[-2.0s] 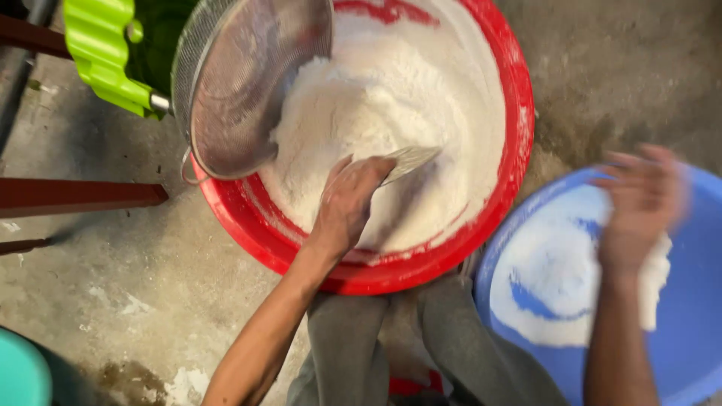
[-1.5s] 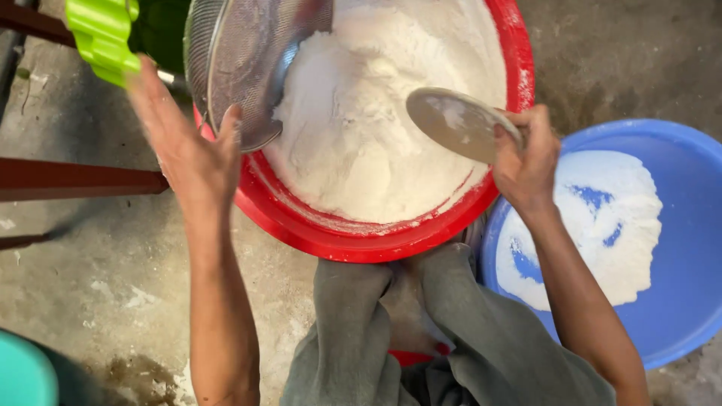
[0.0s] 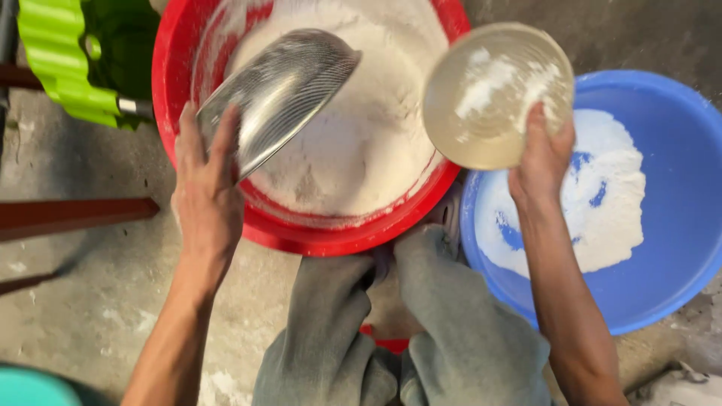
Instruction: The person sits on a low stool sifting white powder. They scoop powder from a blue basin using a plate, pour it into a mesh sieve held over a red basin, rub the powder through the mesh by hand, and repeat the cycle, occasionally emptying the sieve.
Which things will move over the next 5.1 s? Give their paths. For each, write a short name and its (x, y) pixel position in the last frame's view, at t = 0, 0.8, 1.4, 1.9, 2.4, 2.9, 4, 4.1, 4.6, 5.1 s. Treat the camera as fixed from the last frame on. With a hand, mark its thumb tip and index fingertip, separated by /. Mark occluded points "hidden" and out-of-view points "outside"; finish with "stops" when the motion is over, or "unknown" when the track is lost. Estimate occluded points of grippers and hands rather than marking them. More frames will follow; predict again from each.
round metal mesh sieve: (280, 101) (369, 72) (329, 77) (493, 62) (596, 164) (582, 134) (536, 68) (535, 73) (564, 119) (584, 159)
small beige plate: (498, 96) (660, 263) (535, 206) (528, 225) (679, 218) outside (523, 205) (524, 204) (662, 223) outside
left hand: (222, 172)/(234, 112) (275, 162)/(246, 108) (255, 178)/(229, 133) (402, 140)/(385, 81) (494, 184)/(508, 123) (485, 158)/(480, 112) (450, 125)/(435, 82) (450, 130)/(432, 85) (474, 153)/(462, 105) (487, 180)/(489, 133)
right hand: (543, 108)/(552, 86) (691, 270)/(698, 259) (555, 197)/(556, 191) (553, 226)/(548, 219) (711, 233)/(721, 222) outside (548, 198)/(551, 191) (551, 196)/(552, 190) (703, 242)/(706, 235) outside

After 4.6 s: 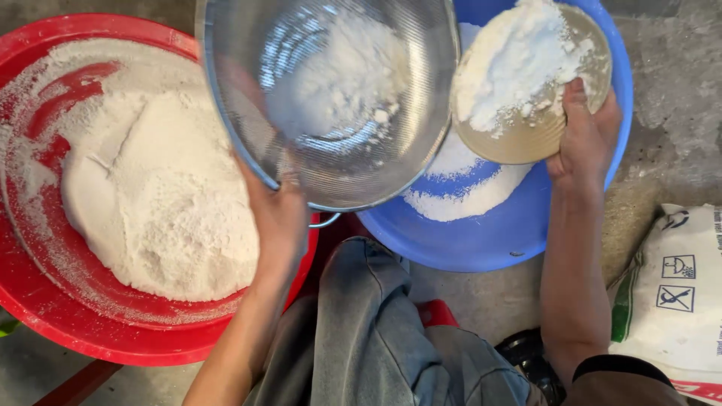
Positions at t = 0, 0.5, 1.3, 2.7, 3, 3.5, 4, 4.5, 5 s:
round metal mesh sieve: (329, 81) (383, 104) (205, 72) (382, 105) (295, 67) (257, 73) (235, 85) (339, 91) (132, 179)
small beige plate: (530, 85) (592, 63) (416, 113) (556, 69) (527, 130) (409, 152) (441, 96) (434, 77) (487, 100)
left hand: (291, 163)/(238, 131) (324, 178)/(292, 133) (218, 210)/(175, 176) (322, 183)/(287, 138) (270, 162)/(210, 121) (242, 180)/(191, 144) (235, 199)/(180, 162) (289, 182)/(243, 143) (157, 281)/(105, 272)
right hand: (573, 82)/(576, 68) (617, 83)/(626, 68) (421, 89)/(416, 71) (595, 84)/(603, 71) (559, 114)/(556, 110) (416, 122)/(416, 110) (462, 89)/(461, 81) (486, 48)/(490, 29) (519, 90)/(522, 70)

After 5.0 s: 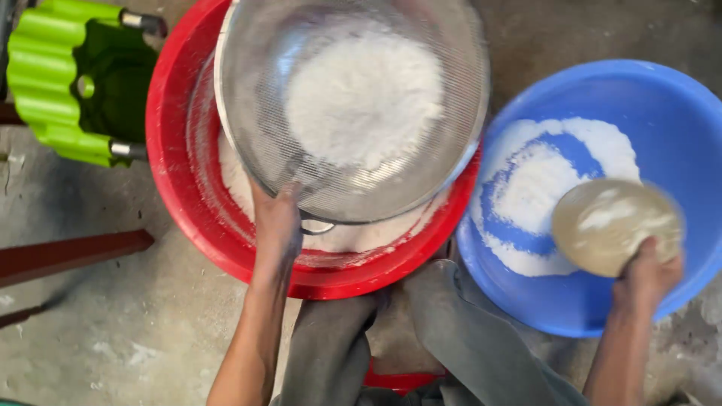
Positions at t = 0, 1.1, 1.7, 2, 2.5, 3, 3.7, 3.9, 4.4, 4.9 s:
round metal mesh sieve: (352, 96) (315, 129) (322, 139) (319, 137) (278, 118) (323, 145) (316, 140) (312, 129) (284, 119) (331, 147)
small beige plate: (617, 228) (524, 219) stops
left hand: (304, 182)/(268, 146) (273, 205)/(240, 186) (270, 208)/(237, 184) (265, 211)/(234, 186) (260, 209)/(231, 194) (264, 209)/(236, 188) (271, 214)/(242, 194) (267, 212)/(236, 192) (271, 206)/(236, 192) (276, 210)/(244, 187)
right hand: (650, 238)/(662, 225) (423, 96)/(417, 76) (445, 98)/(422, 78) (447, 100)/(419, 85) stops

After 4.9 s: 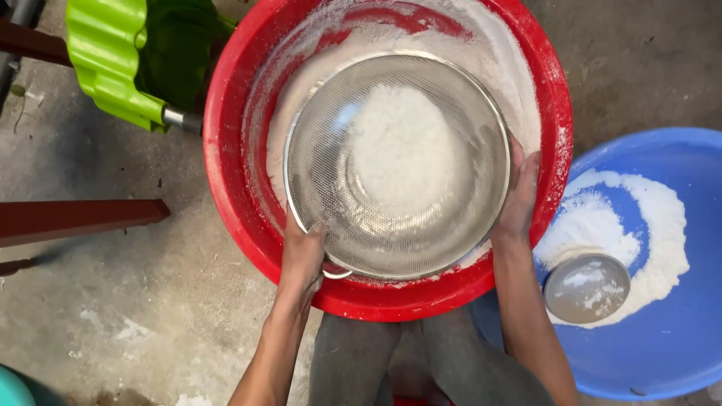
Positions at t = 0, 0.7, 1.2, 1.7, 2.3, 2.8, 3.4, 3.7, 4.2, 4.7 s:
round metal mesh sieve: (397, 165) (389, 161) (339, 117) (394, 161) (346, 121) (387, 155) (329, 122) (334, 121) (380, 141) (374, 130)
left hand: (321, 216)/(288, 182) (317, 222)/(283, 189) (315, 212)/(275, 187) (315, 219)/(283, 189) (316, 216)/(277, 193) (311, 222)/(282, 194) (311, 220)/(273, 196) (312, 220)/(274, 196) (314, 220)/(280, 193) (345, 148)/(335, 109)
right hand: (540, 151)/(501, 122) (543, 153)/(500, 126) (540, 151)/(497, 126) (540, 149)/(497, 123) (544, 149)/(497, 124) (519, 150)/(493, 127) (531, 153)/(502, 127) (533, 155)/(506, 123) (499, 168)/(479, 146) (444, 206)/(433, 181)

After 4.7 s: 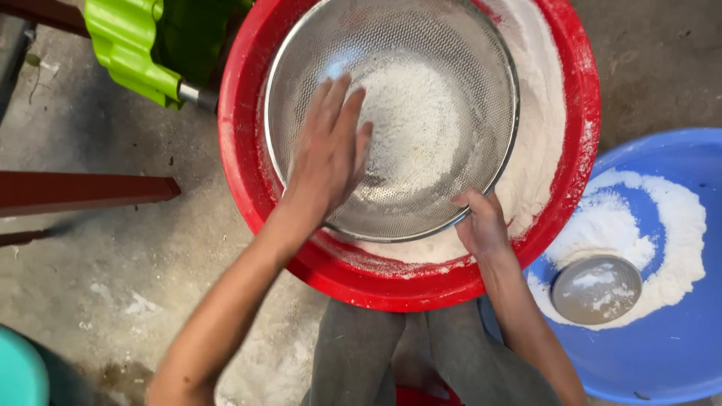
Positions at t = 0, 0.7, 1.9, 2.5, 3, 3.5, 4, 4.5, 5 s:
round metal mesh sieve: (391, 113) (383, 112) (382, 121) (379, 117) (383, 120) (376, 123) (378, 117) stops
left hand: (361, 128)/(354, 87) (441, 132)/(459, 93) (431, 129)/(445, 87) (435, 141)/(456, 106) (469, 141)/(467, 102) (417, 108)/(415, 62) (403, 87)/(396, 38) (395, 98)/(415, 81) (442, 114)/(446, 68)
right hand: (460, 196)/(450, 169) (454, 203)/(452, 167) (452, 208)/(447, 169) stops

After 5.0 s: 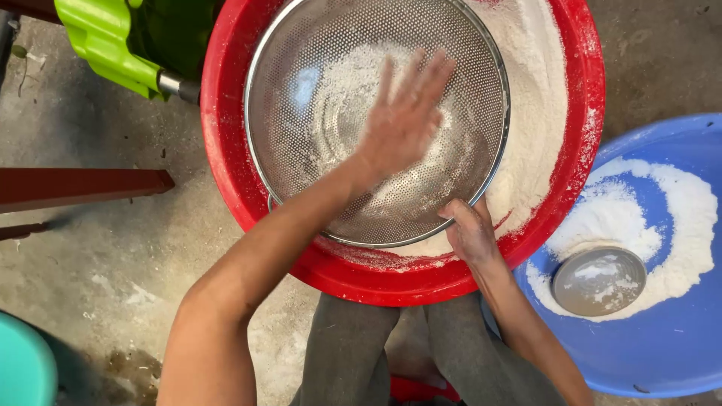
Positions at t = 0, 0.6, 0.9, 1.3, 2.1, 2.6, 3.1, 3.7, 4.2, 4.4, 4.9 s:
round metal mesh sieve: (377, 112) (380, 112) (386, 116) (390, 103) (383, 117) (385, 110) (383, 110) (395, 106) (390, 107) (385, 109) (399, 93)
left hand: (442, 111)/(446, 63) (457, 133)/(454, 79) (441, 118)/(425, 66) (407, 107)/(405, 85) (443, 126)/(431, 77) (428, 102)/(413, 51) (416, 84)/(410, 31) (395, 87)/(396, 47) (456, 100)/(451, 47) (421, 77)/(413, 29) (414, 122)/(413, 92)

